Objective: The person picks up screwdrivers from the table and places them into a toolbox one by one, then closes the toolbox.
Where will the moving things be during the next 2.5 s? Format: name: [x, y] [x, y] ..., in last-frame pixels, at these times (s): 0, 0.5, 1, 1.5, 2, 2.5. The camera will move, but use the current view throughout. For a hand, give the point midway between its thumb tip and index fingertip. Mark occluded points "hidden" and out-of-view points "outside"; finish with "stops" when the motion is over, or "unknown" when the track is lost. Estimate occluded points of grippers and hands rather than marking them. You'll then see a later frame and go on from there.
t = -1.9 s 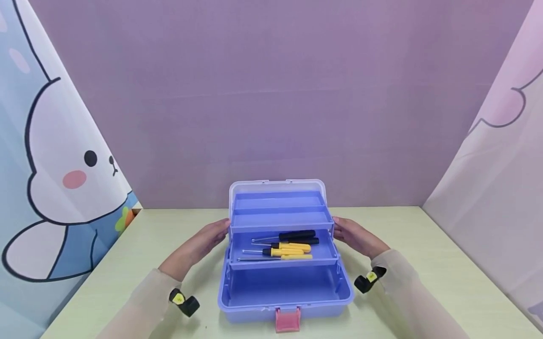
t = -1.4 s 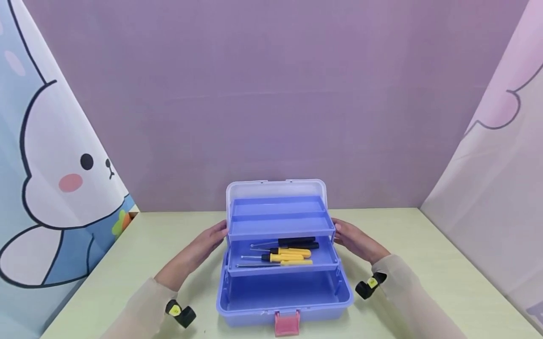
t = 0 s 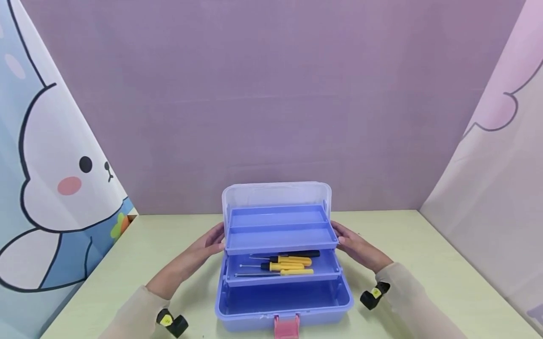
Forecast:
left hand: [225, 233] [222, 239] [222, 246] [219, 247] unknown
right hand: [329, 230] [331, 234] [333, 240] [342, 233] [340, 234] [337, 246]

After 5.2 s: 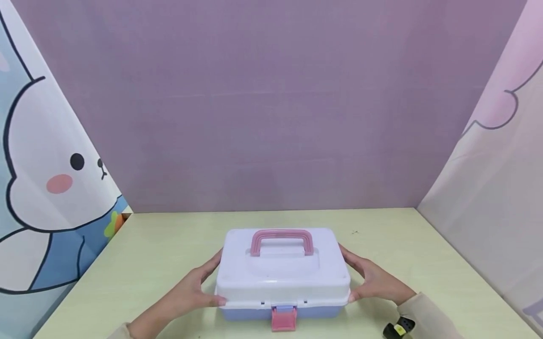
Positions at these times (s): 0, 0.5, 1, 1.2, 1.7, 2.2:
right hand: [338, 269] [342, 274] [347, 275] [338, 285] [310, 319] [300, 324]

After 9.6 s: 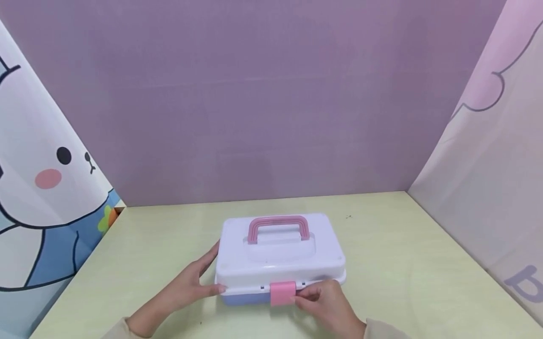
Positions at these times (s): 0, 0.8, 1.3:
right hand: [290, 302] [290, 293] [288, 278]

